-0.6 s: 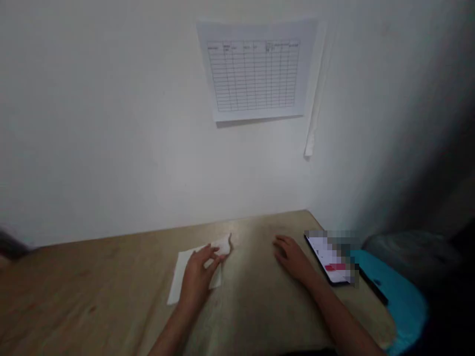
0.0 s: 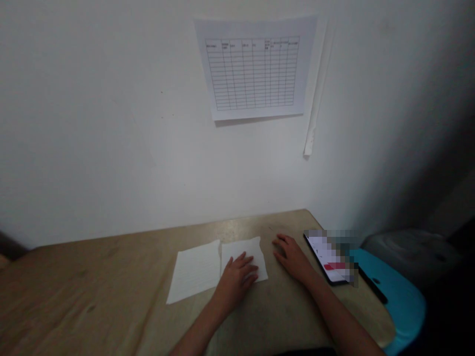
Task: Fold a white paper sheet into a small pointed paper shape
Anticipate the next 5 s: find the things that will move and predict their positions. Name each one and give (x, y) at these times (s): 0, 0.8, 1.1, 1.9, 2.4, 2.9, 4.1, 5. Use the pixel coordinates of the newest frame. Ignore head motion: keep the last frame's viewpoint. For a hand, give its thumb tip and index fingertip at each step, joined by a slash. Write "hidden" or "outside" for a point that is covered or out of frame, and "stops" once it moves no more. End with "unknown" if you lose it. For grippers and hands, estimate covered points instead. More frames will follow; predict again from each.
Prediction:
small white paper sheet: (243, 259) (252, 258) (255, 258) (259, 257) (260, 257) (259, 257) (258, 251) (259, 258)
left hand: (254, 277)/(258, 270) (252, 258)/(257, 250) (254, 259)/(257, 244) (250, 265)/(256, 253) (250, 293)/(255, 264) (251, 288)/(256, 262) (249, 260)/(250, 249) (246, 261)/(251, 250)
right hand: (276, 252)/(273, 243) (264, 251)/(258, 241) (262, 252)/(258, 241) (272, 250)/(271, 234) (274, 279)/(264, 255) (275, 282)/(264, 255) (272, 256)/(269, 249) (274, 252)/(271, 247)

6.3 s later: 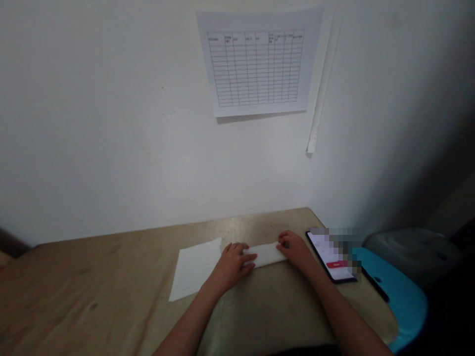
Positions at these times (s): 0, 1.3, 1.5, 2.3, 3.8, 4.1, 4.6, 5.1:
right hand: (279, 246)/(279, 249) (279, 244)/(279, 245) (279, 244)/(278, 245) (279, 245)/(279, 243) (270, 259)/(270, 248) (265, 266)/(270, 247) (271, 265)/(270, 247) (285, 262)/(271, 247)

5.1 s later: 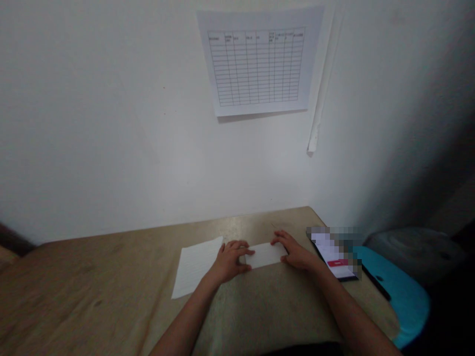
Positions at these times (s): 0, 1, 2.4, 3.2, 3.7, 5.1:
left hand: (249, 271)/(254, 254) (247, 259)/(252, 250) (256, 257)/(251, 247) (243, 261)/(250, 248) (246, 255)/(251, 247) (255, 257)/(251, 246)
right hand: (286, 261)/(272, 245) (284, 252)/(275, 245) (278, 254)/(271, 244) (289, 253)/(273, 244) (279, 252)/(274, 244) (278, 252)/(274, 243)

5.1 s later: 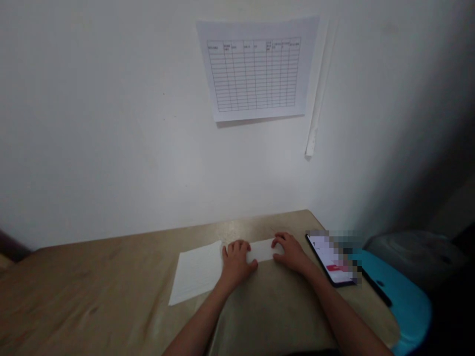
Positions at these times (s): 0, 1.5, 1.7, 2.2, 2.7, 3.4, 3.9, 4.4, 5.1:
small white paper sheet: (261, 251) (262, 251) (262, 251) (262, 250) (263, 251) (266, 264) (264, 256) stops
left hand: (254, 262)/(250, 251) (246, 263)/(248, 246) (246, 264)/(247, 244) (246, 264)/(248, 241) (249, 265)/(249, 251) (251, 272)/(256, 255) (251, 262)/(254, 249) (252, 269)/(256, 256) (253, 274)/(257, 258)
right hand: (277, 257)/(273, 248) (286, 253)/(276, 246) (283, 253)/(275, 242) (283, 253)/(276, 236) (279, 245)/(277, 246) (280, 265)/(274, 254) (276, 272)/(269, 259) (283, 252)/(273, 247) (278, 259)/(267, 250)

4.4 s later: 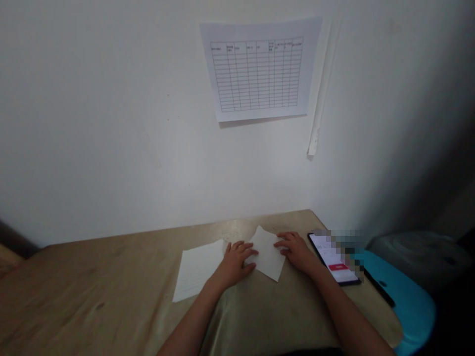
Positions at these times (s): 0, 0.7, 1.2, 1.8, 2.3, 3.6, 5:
left hand: (254, 267)/(258, 255) (255, 273)/(259, 256) (257, 287)/(259, 256) (257, 286)/(259, 254) (258, 280)/(259, 255) (253, 261)/(257, 255) (250, 257)/(255, 251)
right hand: (285, 251)/(275, 246) (280, 258)/(269, 249) (278, 265)/(271, 255) (278, 284)/(268, 255) (274, 272)/(269, 261) (274, 257)/(272, 246) (278, 254)/(279, 253)

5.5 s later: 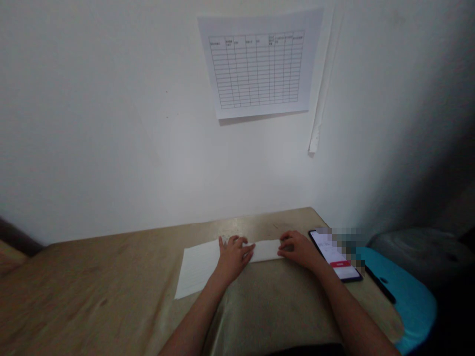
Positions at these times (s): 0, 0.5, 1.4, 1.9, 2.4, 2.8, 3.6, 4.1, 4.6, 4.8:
left hand: (251, 254)/(256, 248) (251, 254)/(255, 247) (251, 252)/(255, 244) (251, 254)/(255, 247) (251, 255)/(255, 248) (251, 256)/(255, 249) (251, 255)/(254, 248) (251, 254)/(254, 247) (259, 256)/(254, 246) (261, 258)/(255, 246)
right hand: (279, 252)/(280, 251) (279, 252)/(276, 248) (277, 251)/(271, 247) (277, 253)/(271, 250) (277, 255)/(277, 250) (278, 253)/(278, 253) (280, 253)/(278, 250) (280, 252)/(278, 249) (275, 252)/(277, 252) (271, 256)/(273, 251)

